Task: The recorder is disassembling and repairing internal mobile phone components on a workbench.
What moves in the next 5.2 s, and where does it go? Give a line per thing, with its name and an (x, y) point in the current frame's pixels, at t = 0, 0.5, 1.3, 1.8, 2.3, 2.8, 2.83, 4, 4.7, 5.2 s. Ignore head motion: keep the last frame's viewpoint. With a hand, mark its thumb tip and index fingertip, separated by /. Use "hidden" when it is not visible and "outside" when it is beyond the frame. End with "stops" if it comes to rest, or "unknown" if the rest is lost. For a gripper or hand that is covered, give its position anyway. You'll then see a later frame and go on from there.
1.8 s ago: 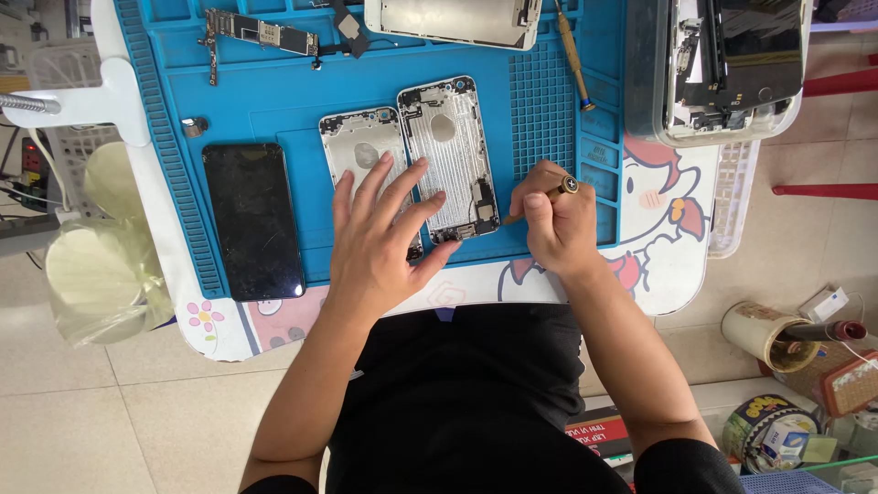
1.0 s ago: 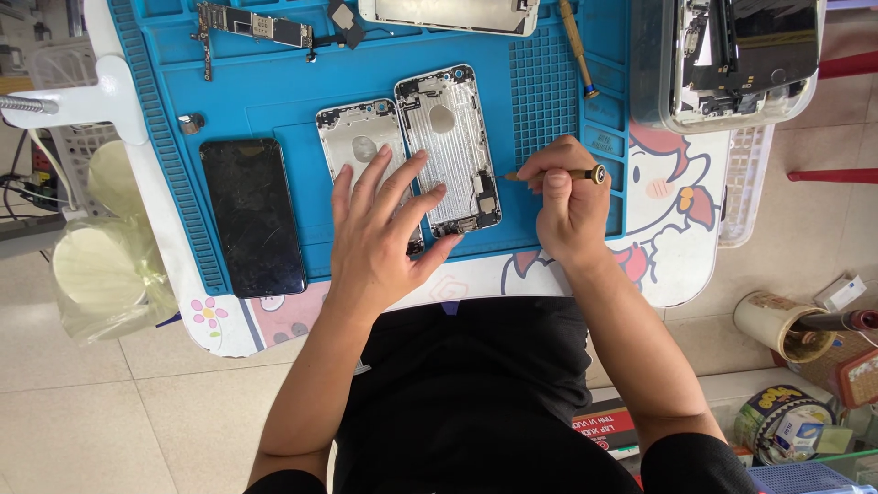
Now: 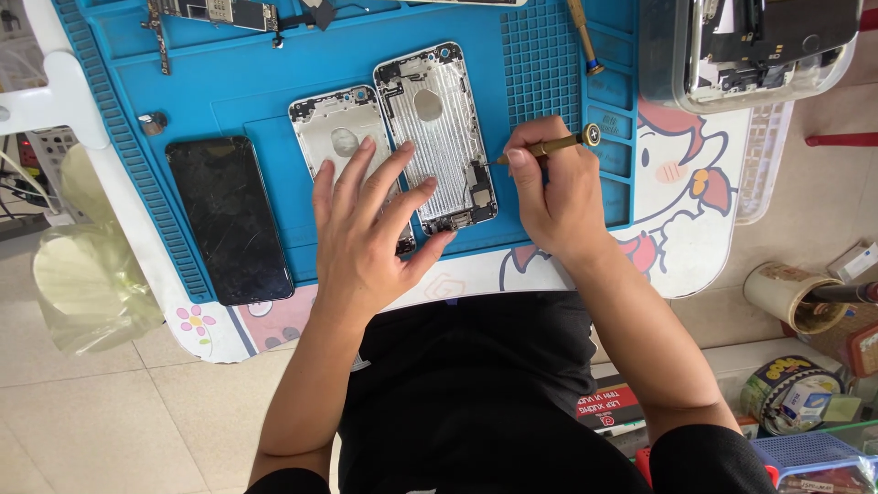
gold precision screwdriver: (549, 147) (540, 155) (520, 174) (470, 179) (475, 172) hidden hidden (512, 164) (552, 143) (531, 178)
left hand: (455, 238)/(432, 192) (456, 233)/(433, 186) (455, 239)/(436, 193) (455, 242)/(434, 195) (454, 239)/(435, 194) (456, 237)/(462, 179) (456, 237)/(463, 178) stops
right hand: (513, 146)/(517, 147) (500, 153)/(511, 148) (496, 176)/(514, 175) (475, 175)/(501, 164) (489, 171)/(479, 146) (474, 165)/(495, 150) (475, 164)/(496, 150) (489, 176)/(489, 152) (542, 154)/(550, 137) (512, 176)/(519, 179)

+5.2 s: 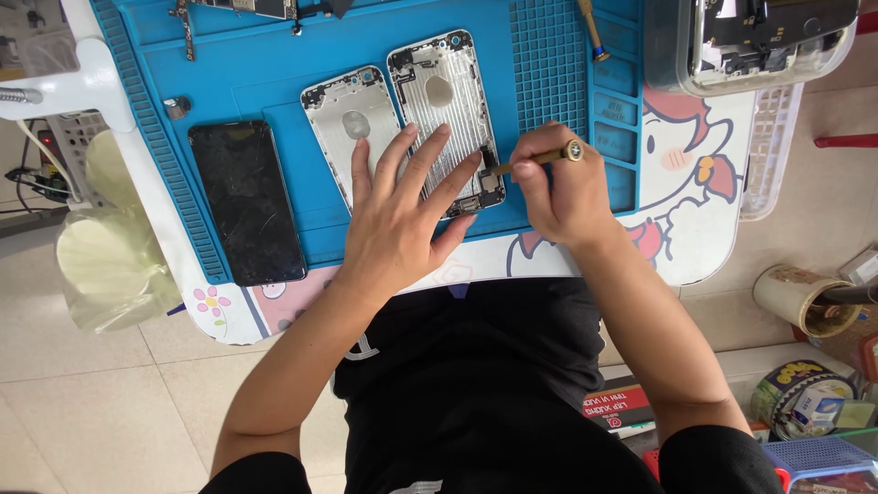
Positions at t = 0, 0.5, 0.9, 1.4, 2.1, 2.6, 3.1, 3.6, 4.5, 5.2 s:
gold precision screwdriver: (536, 159) (536, 168) (510, 168) (505, 182) (504, 176) (490, 187) (492, 183) (483, 182) (503, 183) (565, 173)
right hand: (518, 157)/(525, 160) (510, 166)/(525, 162) (475, 175)/(497, 165) (486, 188)/(510, 172) (486, 190)/(507, 164) (492, 190)/(489, 176) (479, 205)/(491, 170) (477, 205)/(481, 173) (493, 191)/(499, 171) (558, 161)/(558, 164)

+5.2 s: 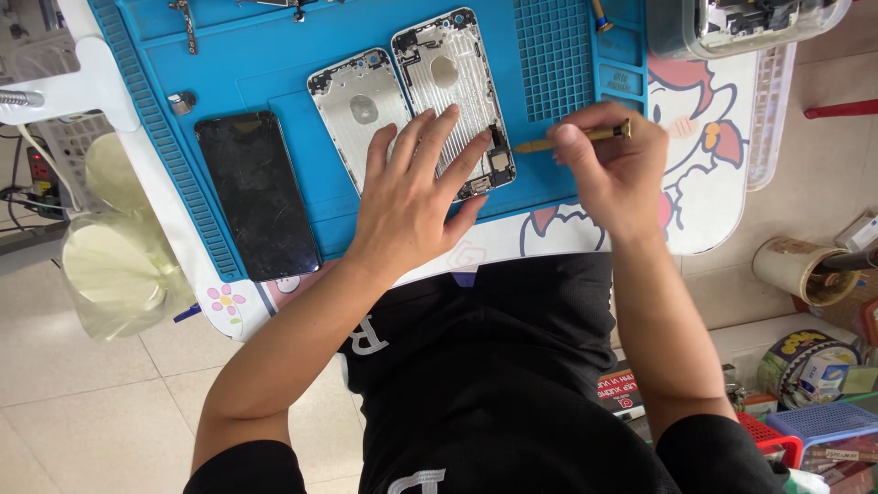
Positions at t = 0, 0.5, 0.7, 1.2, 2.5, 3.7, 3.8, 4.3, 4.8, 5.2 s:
gold precision screwdriver: (571, 139) (560, 148) (565, 148) (568, 145) (562, 113) (563, 112) (567, 110) (562, 113) stops
right hand: (564, 126)/(563, 131) (552, 135)/(549, 141) (563, 132)/(558, 143) (562, 130)/(560, 142) (550, 100)/(548, 108) (552, 100)/(548, 110) (554, 97)/(551, 105) (550, 101)/(545, 114) (551, 101)/(548, 110) (543, 103)/(544, 116)

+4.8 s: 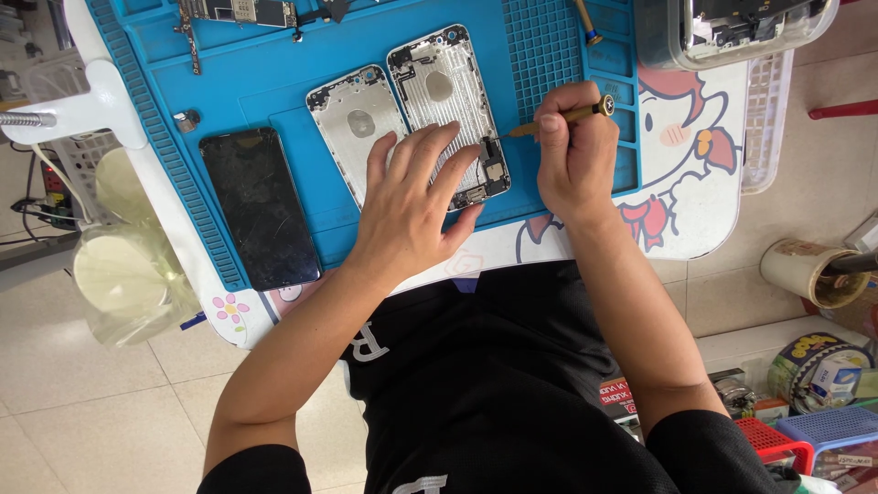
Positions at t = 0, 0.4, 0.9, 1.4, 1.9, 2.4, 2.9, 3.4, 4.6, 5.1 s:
gold precision screwdriver: (561, 119) (557, 119) (534, 129) (508, 141) (492, 132) (508, 146) (576, 102) (568, 114) stops
right hand: (547, 107)/(545, 116) (539, 109)/(541, 122) (502, 141)/(509, 125) (500, 144)/(513, 144) (498, 130)/(484, 114) (527, 165)/(495, 129) (586, 87)/(568, 99) (573, 101)/(556, 111) (563, 107)/(551, 114) (569, 109)/(554, 118)

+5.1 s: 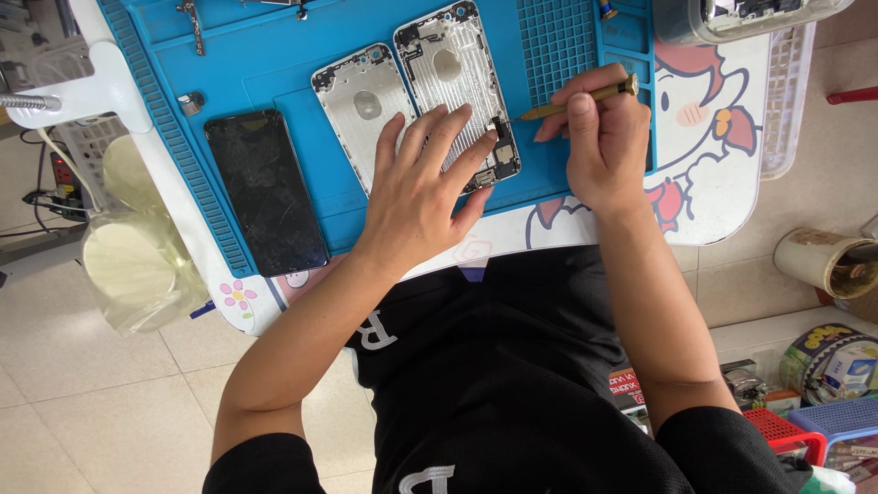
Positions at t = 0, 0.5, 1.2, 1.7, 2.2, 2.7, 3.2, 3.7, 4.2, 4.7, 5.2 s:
gold precision screwdriver: (578, 102) (576, 98) (573, 102) (575, 102) (544, 110) (523, 99) (547, 102) (547, 104) (549, 104) (588, 122) (591, 151)
right hand: (579, 90)/(564, 101) (576, 88)/(560, 97) (570, 91)/(558, 99) (573, 91)/(559, 101) (517, 117)/(530, 115) (507, 115)/(524, 99) (530, 101)/(537, 98) (525, 107)/(537, 107) (529, 105)/(538, 101) (569, 125)/(573, 110) (585, 150)/(584, 145)

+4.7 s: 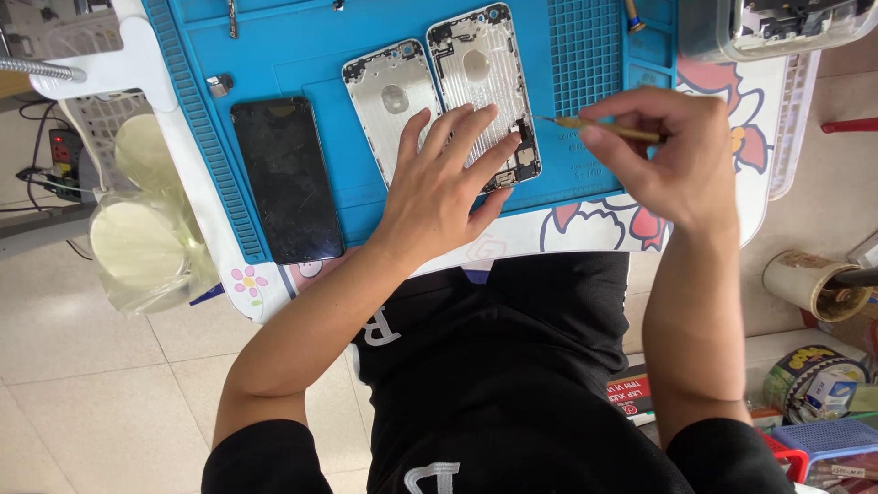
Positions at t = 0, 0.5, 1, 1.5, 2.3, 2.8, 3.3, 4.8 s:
gold precision screwdriver: (609, 129) (607, 158) (606, 162) (608, 161) (598, 151) (589, 155) (593, 157) hidden
left hand: (504, 194)/(512, 139) (508, 197)/(514, 143) (506, 198)/(514, 143) (504, 200)/(515, 143) (504, 196)/(510, 138) (503, 196)/(510, 138) (509, 191)/(512, 155) (505, 194)/(509, 164)
right hand: (591, 131)/(595, 117) (602, 157)/(601, 152) (598, 158)/(597, 156) (593, 160)/(597, 157) (588, 150)/(578, 151) (570, 147)/(569, 158) (563, 167)/(570, 153) (547, 173)/(564, 155)

